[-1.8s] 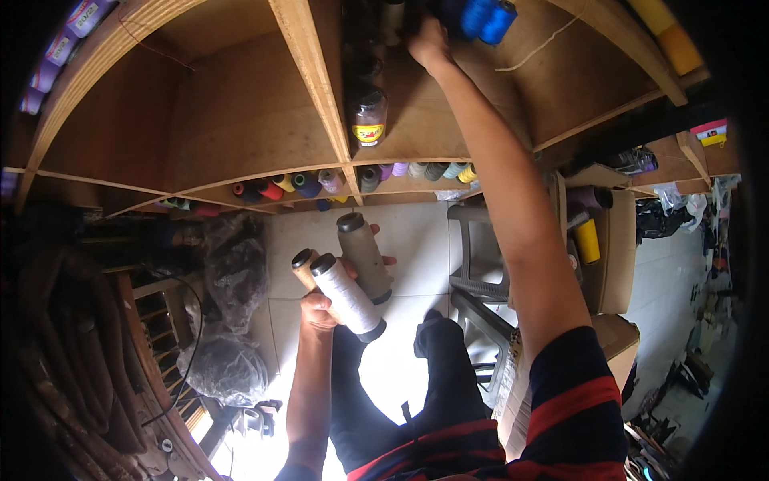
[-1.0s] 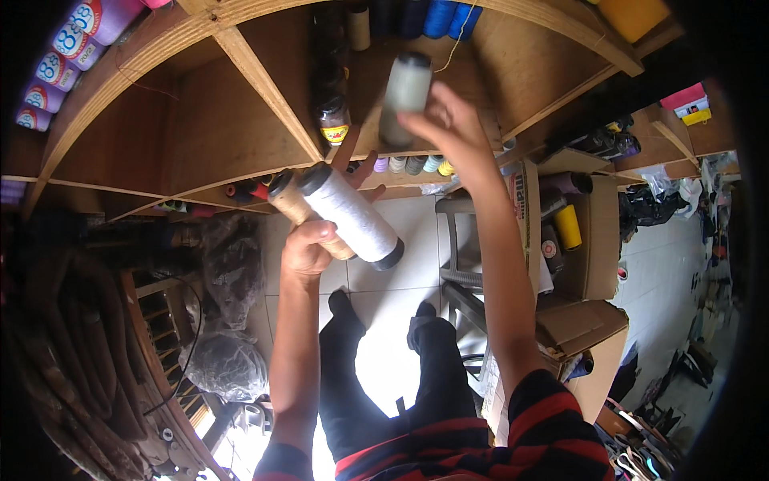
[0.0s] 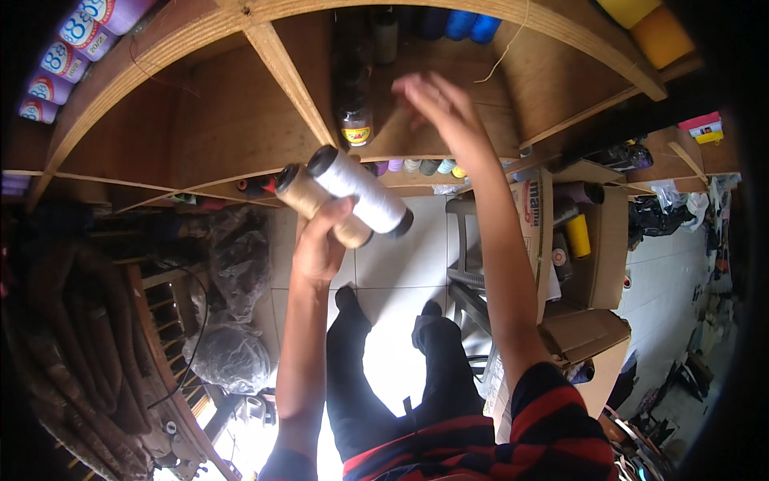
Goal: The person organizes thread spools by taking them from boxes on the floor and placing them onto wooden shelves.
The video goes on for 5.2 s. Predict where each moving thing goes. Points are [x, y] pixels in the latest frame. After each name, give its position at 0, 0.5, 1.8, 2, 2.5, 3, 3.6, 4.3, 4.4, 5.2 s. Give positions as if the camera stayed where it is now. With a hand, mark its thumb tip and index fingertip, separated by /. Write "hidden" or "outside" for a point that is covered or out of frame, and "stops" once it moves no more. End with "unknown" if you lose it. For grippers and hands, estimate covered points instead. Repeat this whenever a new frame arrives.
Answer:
white thread spool: [361, 191] [426, 81] [387, 58] stops
tan thread spool: [320, 206] [356, 185] [395, 156] [413, 150] [401, 84] [381, 80] stops
left hand: [348, 208]/[341, 168] [385, 169]/[366, 149] [410, 157]/[391, 145] [416, 158]/[389, 132] [396, 174]/[377, 150] [391, 193]/[377, 172] [471, 301]/[468, 297] [532, 290]/[544, 291] [524, 276]/[533, 276] [510, 274]/[503, 269]
right hand: [400, 96]/[399, 87] [410, 103]/[424, 82] [392, 216]/[399, 176] [401, 188]/[416, 153] [391, 106]/[408, 89] [381, 106]/[394, 83] [503, 279]/[518, 259] [528, 406]/[528, 401] [511, 403]/[511, 399] [484, 390]/[487, 379]

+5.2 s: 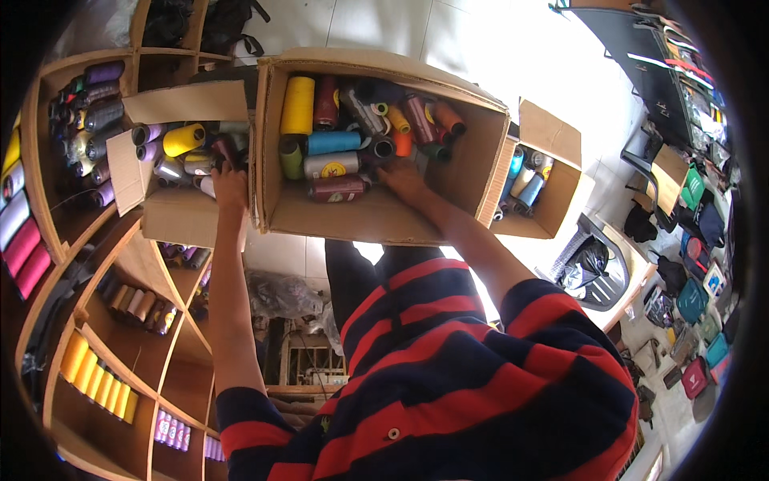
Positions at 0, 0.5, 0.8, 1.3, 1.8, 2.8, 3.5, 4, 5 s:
turquoise thread spool: hidden [241, 187] [235, 185] [229, 204] [215, 218] [162, 307] [160, 295] [159, 312] [156, 319]
silver-grey thread cone: hidden hidden hidden hidden [386, 168] [209, 272] [224, 263] [221, 269] [225, 348]
purple thread cone: hidden hidden hidden hidden hidden [230, 286] [242, 279] [239, 284] [217, 334]
pale yellow thread cone: hidden hidden hidden hidden [415, 195] [244, 312] [258, 305] [252, 307] [194, 337]
left hand: [242, 179]/[240, 182] [236, 191]/[236, 179] [222, 200]/[222, 187] [209, 241]/[209, 216] [193, 261]/[193, 234] [151, 318]/[149, 317] [147, 307]/[146, 308] [146, 316]/[140, 313] [217, 363]/[201, 312]
right hand: [389, 181]/[381, 170] [397, 196]/[375, 185] [401, 192]/[375, 187] [398, 187]/[380, 182] [422, 184]/[412, 153] [244, 294]/[221, 256] [260, 283]/[242, 251] [260, 284]/[235, 257] [173, 304]/[178, 302]

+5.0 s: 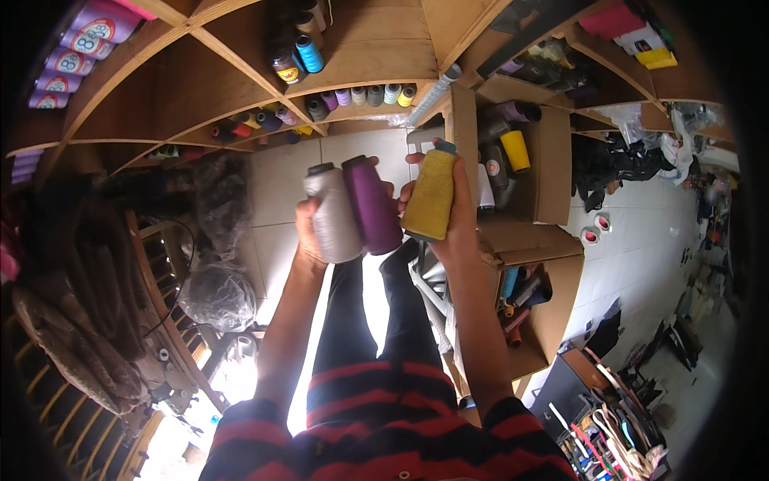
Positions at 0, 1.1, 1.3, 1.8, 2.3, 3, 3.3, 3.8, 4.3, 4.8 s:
silver-grey thread cone: [333, 214] [324, 204] [334, 211] [338, 198] [321, 148] [339, 128] [327, 133] [326, 129] [362, 89] [396, 14]
purple thread cone: [373, 206] [349, 203] [360, 210] [365, 199] [353, 144] [405, 7] [404, 4] [410, 6] [414, 1] [414, 1]
pale yellow thread cone: [431, 192] outside outside outside outside stops
left hand: [311, 204]/[377, 166] [318, 206]/[349, 180] [327, 213]/[359, 189] [329, 201]/[367, 174] [312, 139]/[351, 112] [333, 117]/[354, 92] [325, 129]/[344, 98] [288, 107]/[334, 106] [335, 71]/[352, 67] [365, 86]/[363, 75]
right hand: [465, 160]/[429, 147] outside outside outside [358, 57]/[366, 51] [405, 2]/outside outside [414, 2]/outside [362, 104]/[372, 74] [387, 23]/[405, 14]

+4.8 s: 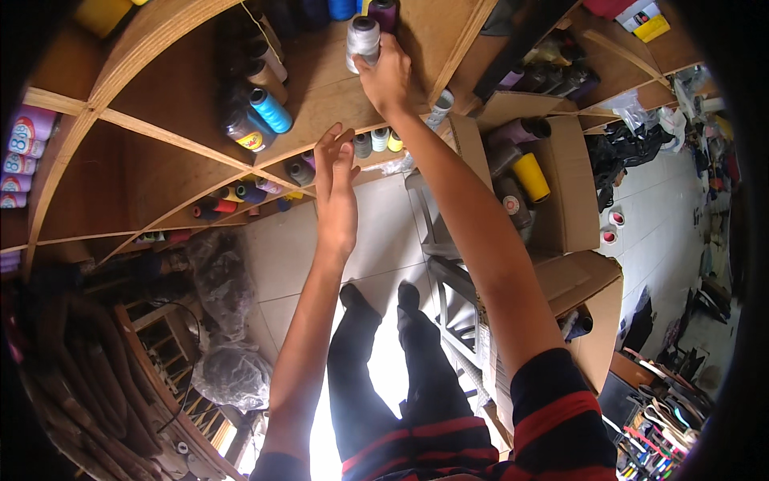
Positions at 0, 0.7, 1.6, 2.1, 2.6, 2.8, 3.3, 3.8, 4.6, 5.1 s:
silver-grey thread cone: [363, 43] [372, 35] [395, 38] stops
yellow thread spool with black core: [531, 177] [531, 177] [531, 177] [531, 177] [531, 177] [531, 177] [531, 177] [531, 177] [509, 175] [529, 180]
left hand: [342, 143]/[339, 127] [347, 152]/[357, 144] [354, 188]/[367, 183] [337, 212]/[351, 206] [338, 254]/[352, 244] [332, 275]/[347, 264] [369, 282]/[380, 274] [500, 283]/[496, 301] [490, 173]/[513, 165] [534, 186]/[523, 166]
right hand: [356, 57]/[373, 42] [366, 50]/[387, 35] [381, 68]/[387, 69] [385, 65]/[384, 64] [376, 99]/[379, 84] [382, 108]/[393, 81] [399, 169]/[404, 144] [552, 367]/[552, 360] [536, 379]/[536, 373] [553, 285]/[568, 287]

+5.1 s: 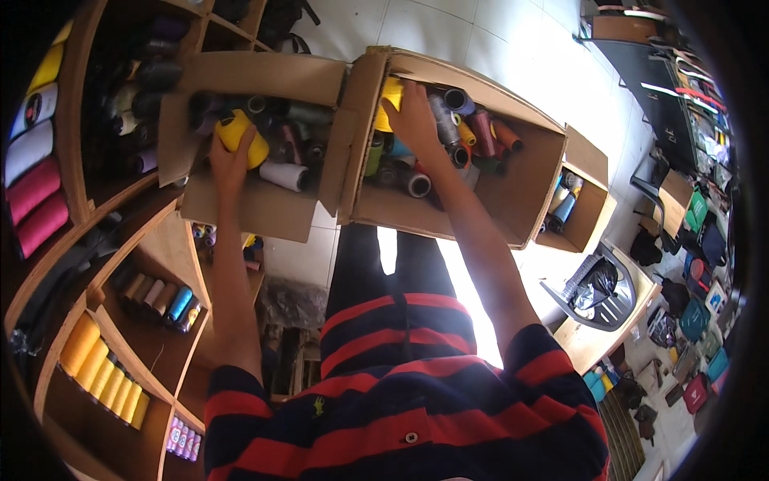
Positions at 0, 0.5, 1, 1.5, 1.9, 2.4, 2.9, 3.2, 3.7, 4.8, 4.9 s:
yellow thread spool with black core: [242, 137] [234, 200] [251, 123] stops
large yellow thread spool: [388, 105] [411, 118] [398, 110] [415, 113] [463, 150] [444, 128] [169, 272] [160, 246] [162, 241] [160, 240] [163, 233]
pale green thread spool: [309, 114] [309, 114] [309, 114] [310, 115] [280, 144] [226, 205] [152, 236] [150, 243] [141, 244] stops
left hand: [250, 127]/[236, 122] [218, 201]/[221, 188] [260, 134]/[236, 114] [307, 118]/[292, 107] [325, 117]/[315, 105] [226, 205]/[202, 206] [150, 234]/[138, 226] [148, 246]/[133, 235] [183, 233]/[165, 235] [184, 215]/[163, 220] [186, 214]/[163, 223]
right hand: [386, 107]/[406, 84] [396, 112]/[411, 83] [383, 115]/[401, 89] [414, 118]/[416, 100] [483, 133]/[461, 126] [461, 98]/[428, 92] [186, 258]/[164, 239] [175, 237]/[160, 221] [182, 225]/[172, 211] [191, 220]/[176, 213] [207, 230]/[194, 221]

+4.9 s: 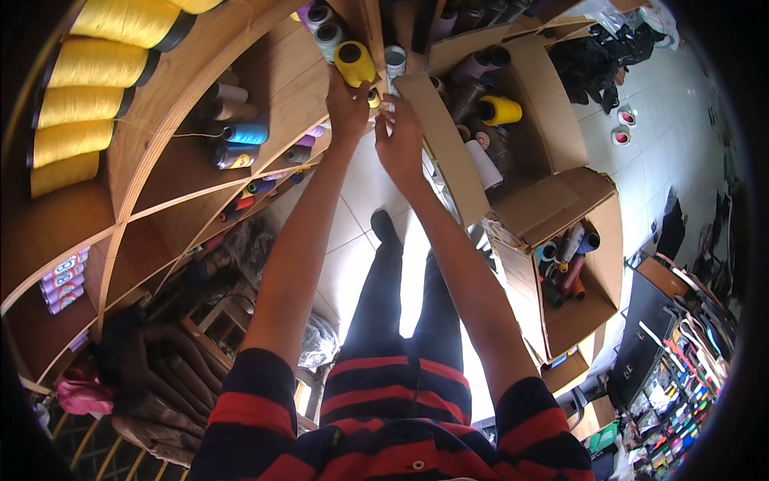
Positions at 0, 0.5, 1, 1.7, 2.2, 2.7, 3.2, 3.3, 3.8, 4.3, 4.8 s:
dark grey thread spool in plastic wrap: hidden hidden [572, 242] [572, 242] [548, 262] hidden hidden hidden [546, 292] stops
pair of cream thread spools: hidden hidden hidden hidden hidden hidden hidden hidden hidden [551, 258] [568, 269]
left hand: [367, 83]/[334, 60] [356, 134]/[354, 131] [675, 384]/[652, 401] [599, 264]/[597, 249] [547, 257]/[557, 237] [533, 260]/[532, 250] [526, 264]/[525, 252] [526, 263]/[525, 251] [546, 239]/[547, 228] [532, 236]/[538, 224] [601, 270]/[607, 244]
right hand: [381, 119]/[385, 98] [416, 234]/[417, 223] [533, 281]/[531, 273] [560, 291]/[562, 284] [544, 272]/[548, 266] [535, 264]/[536, 251] [533, 261]/[535, 253] [537, 264]/[539, 251] [546, 256]/[553, 252] [552, 258]/[549, 250] [569, 279]/[572, 273]

